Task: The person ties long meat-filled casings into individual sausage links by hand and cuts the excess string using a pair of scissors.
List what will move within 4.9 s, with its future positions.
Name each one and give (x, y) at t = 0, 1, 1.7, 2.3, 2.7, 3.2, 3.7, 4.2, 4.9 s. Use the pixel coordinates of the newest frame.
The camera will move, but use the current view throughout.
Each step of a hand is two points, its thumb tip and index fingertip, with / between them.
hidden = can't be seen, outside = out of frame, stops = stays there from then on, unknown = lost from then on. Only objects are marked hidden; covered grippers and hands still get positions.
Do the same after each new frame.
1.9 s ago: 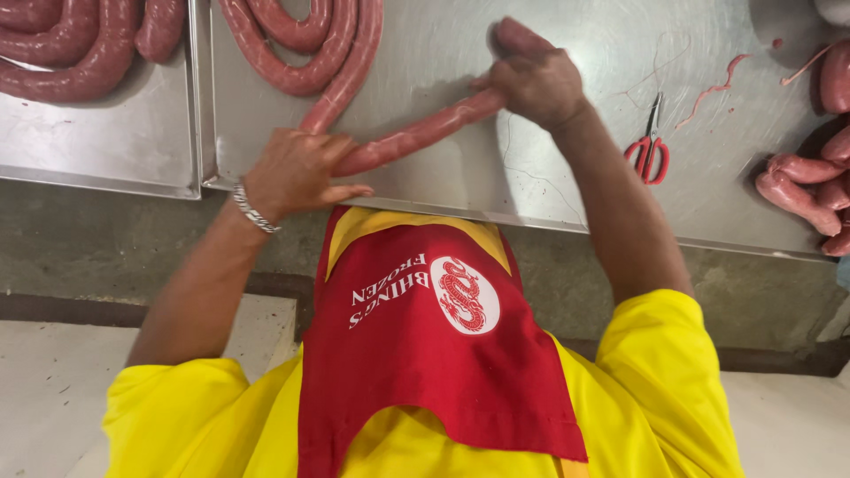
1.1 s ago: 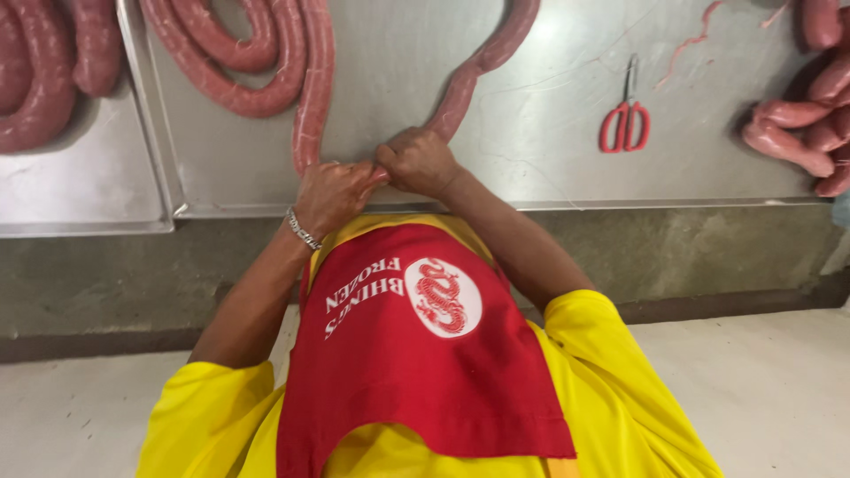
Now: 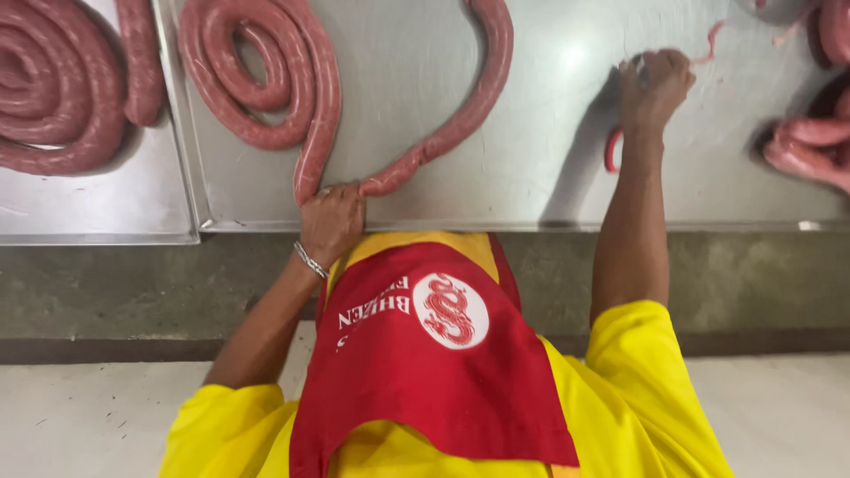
long coiled pink sausage casing: (319, 139) (224, 189) (264, 160) (270, 157) (273, 157) (278, 154) (276, 154) (277, 165) (256, 110)
left hand: (365, 209)/(357, 206) (361, 187)/(328, 165) (304, 152)/(335, 168) (316, 150)/(348, 159) (314, 148)/(345, 163) (326, 148)/(357, 161) (321, 146)/(351, 164) (349, 141)/(371, 169) (289, 72)/(319, 96)
right hand: (625, 76)/(644, 57) (527, 80)/(553, 50) (421, 49)/(419, 33) (496, 82)/(486, 53) (478, 92)/(491, 59) (464, 21)/(458, 73) (465, 88)/(475, 16) (386, 189)/(362, 167) (348, 191)/(345, 169)

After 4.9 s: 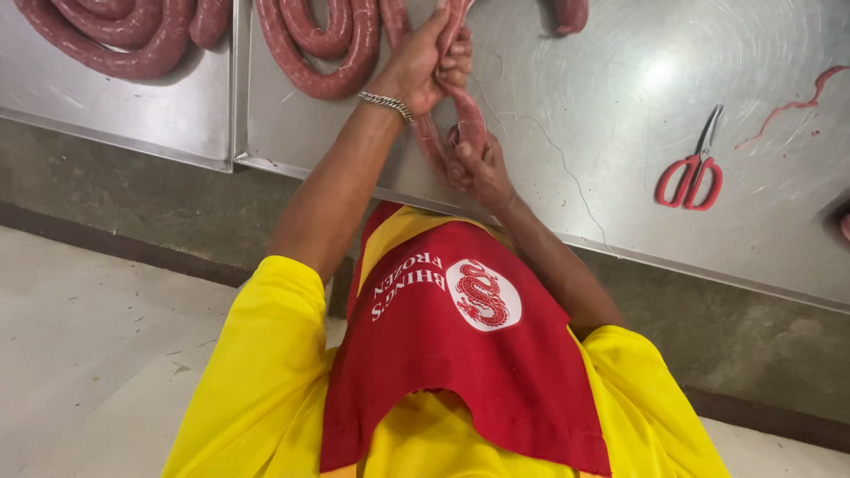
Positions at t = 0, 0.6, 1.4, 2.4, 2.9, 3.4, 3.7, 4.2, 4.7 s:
long coiled pink sausage casing: (398, 33) (398, 54) (399, 53) (387, 59) (388, 49) (393, 54) stops
thin white string: (563, 162) (563, 162) (563, 162) (488, 161) (643, 211) (642, 227) hidden hidden hidden
left hand: (446, 4)/(465, 40) (438, 49)/(460, 79) (415, 77)/(433, 112) (406, 100)/(413, 121) (403, 96)/(413, 128) (417, 106)/(423, 128) (426, 117)/(422, 131) (426, 125)/(420, 135) (432, 126)/(438, 137)
right hand: (460, 148)/(459, 126) (430, 125)/(441, 142) (462, 103)/(464, 100) (506, 147)/(511, 150) (759, 233)/(759, 229) (462, 161)/(477, 121) (678, 199)/(672, 182) (634, 254)/(637, 263) (534, 55)/(550, 31)

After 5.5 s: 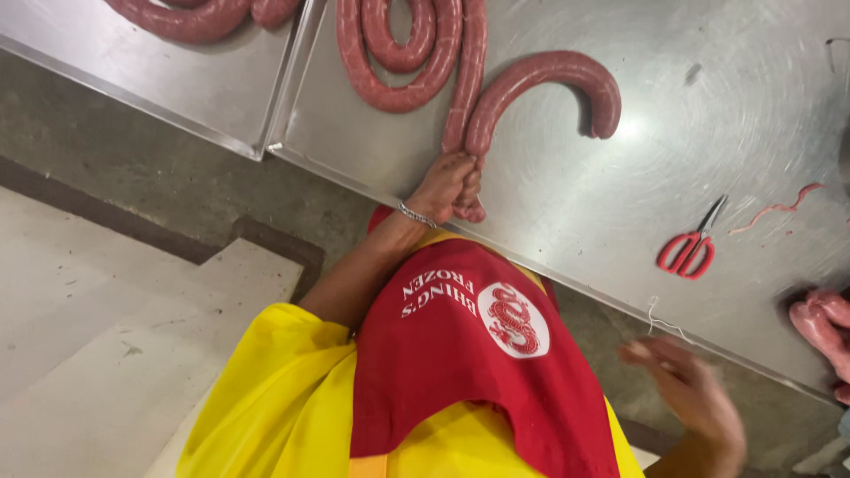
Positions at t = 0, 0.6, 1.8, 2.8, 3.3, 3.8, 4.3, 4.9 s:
long coiled pink sausage casing: (467, 86) (468, 102) (467, 86) (464, 100) (468, 76) (459, 82) (491, 125) (496, 130)
red-handled scissors: (695, 242) (695, 242) (695, 242) (695, 242) (695, 242) (695, 242) (695, 242) (634, 231)
thin white string: (653, 316) hidden (665, 338) hidden hidden (648, 349) (671, 387) (483, 180)
left hand: (477, 160)/(477, 170) (487, 176)/(490, 199) (477, 168)/(480, 157) (474, 153)/(508, 176) (474, 158)/(478, 163) (477, 153)/(471, 133) (523, 163)/(534, 171) (477, 183)/(481, 194)
right hand: (647, 321)/(641, 316) (608, 182)/(634, 142) (666, 369)/(662, 365) (544, 200)/(540, 182) (658, 335)/(667, 333) (684, 360)/(679, 381) (742, 394)/(750, 409) (614, 236)/(637, 240)

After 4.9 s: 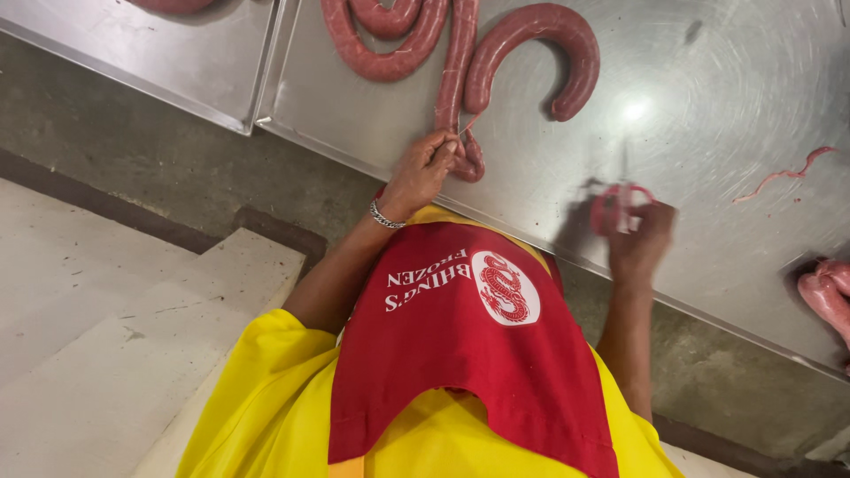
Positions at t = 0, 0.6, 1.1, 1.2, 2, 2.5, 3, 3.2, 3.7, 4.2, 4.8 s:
long coiled pink sausage casing: (456, 69) (444, 26) outside outside outside outside (408, 9) (391, 20) (484, 132) (447, 98) (485, 186)
red-handled scissors: (620, 199) (542, 167) (604, 157) stops
thin white string: (461, 141) (459, 133) (458, 125) (457, 123) (497, 167) hidden hidden hidden hidden hidden hidden
left hand: (454, 144)/(459, 156) (459, 126)/(462, 136) (485, 113)/(501, 118) (461, 92)/(478, 97) (471, 149)/(480, 155) (463, 150)/(479, 144) (433, 131)/(436, 110) (450, 155)/(452, 109) (432, 176)/(418, 140) (452, 181)/(433, 167) (412, 177)/(425, 162)
right hand: (604, 210)/(629, 214) (547, 190)/(563, 193) (495, 166)/(481, 158) (473, 160)/(458, 151) (497, 183)/(509, 181) (574, 65)/(622, 18) (620, 36)/(652, 18) (664, 78)/(753, 40) (569, 238)/(654, 227) (452, 167)/(461, 143) (506, 197)/(527, 178)

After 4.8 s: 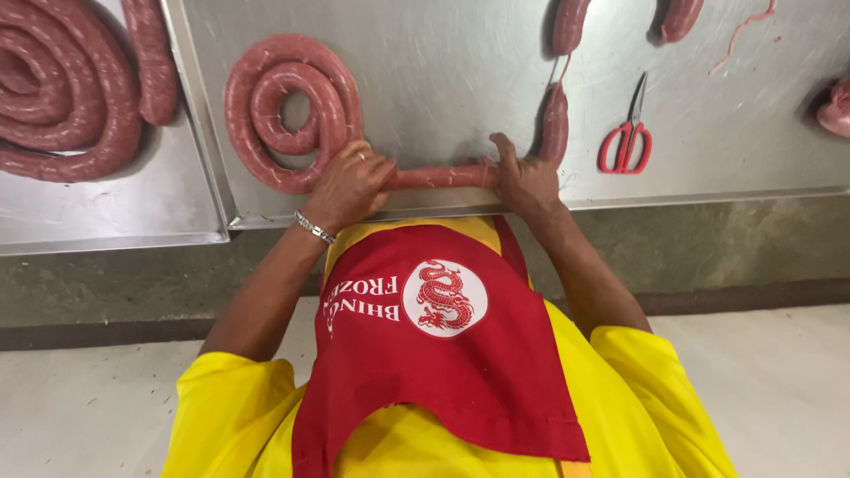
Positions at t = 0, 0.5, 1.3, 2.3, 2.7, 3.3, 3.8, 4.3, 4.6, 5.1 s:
long coiled pink sausage casing: (432, 177) (423, 161) (424, 120) (414, 105) (383, 87) (373, 59) (373, 57) (347, 68) (342, 97) (387, 64)
thin white string: hidden hidden hidden hidden hidden hidden hidden (611, 119) (611, 119) (758, 130)
left hand: (385, 190)/(388, 171) (395, 212)/(356, 180) (415, 151)/(401, 124) (421, 143)/(404, 131) (401, 124)/(410, 139) (411, 85)/(421, 121) (412, 81)/(423, 115) (407, 87)/(420, 128) (412, 96)/(427, 140) (382, 78)/(405, 120)
right hand: (479, 162)/(487, 136) (482, 127)/(490, 77) (646, 130)/(705, 87) outside outside (559, 5)/outside (708, 9)/outside (435, 146)/(392, 84) (494, 158)/(493, 140) (718, 42)/(730, 35)

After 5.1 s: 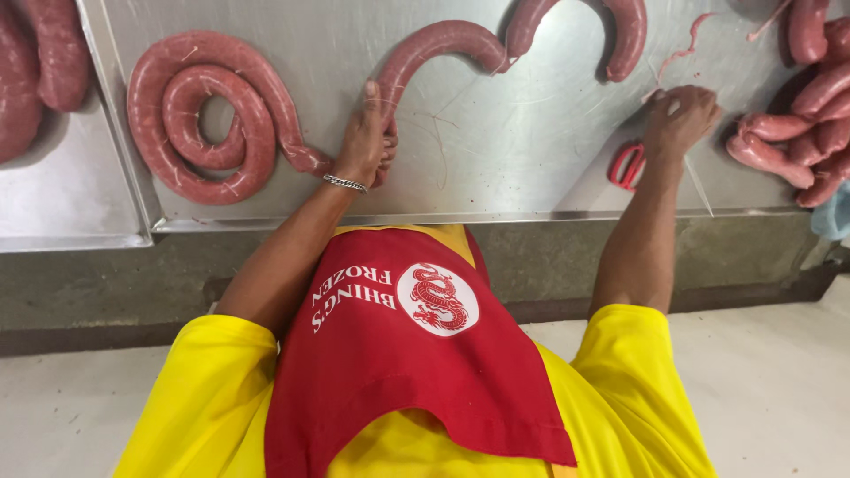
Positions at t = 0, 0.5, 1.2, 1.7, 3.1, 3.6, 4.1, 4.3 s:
long coiled pink sausage casing: (394, 77) (397, 78) (406, 76) (419, 42) (349, 35) (343, 35) (332, 32) (326, 35)
thin white string: (695, 179) hidden hidden (441, 37) (357, 142) (348, 161) hidden hidden
left hand: (368, 85)/(385, 130) (375, 81)/(392, 127) (383, 72)/(402, 129) outside/(435, 38) (304, 13)/(363, 64) (280, 17)/(362, 40) (305, 28)/(335, 87) (301, 35)/(324, 94)
right hand: (664, 99)/(674, 94) (381, 111)/(385, 101) (565, 256)/(570, 250) (362, 149)/(368, 101) (395, 143)/(385, 145) (395, 202)/(391, 200) (539, 193)/(529, 208) (517, 200)/(505, 208)

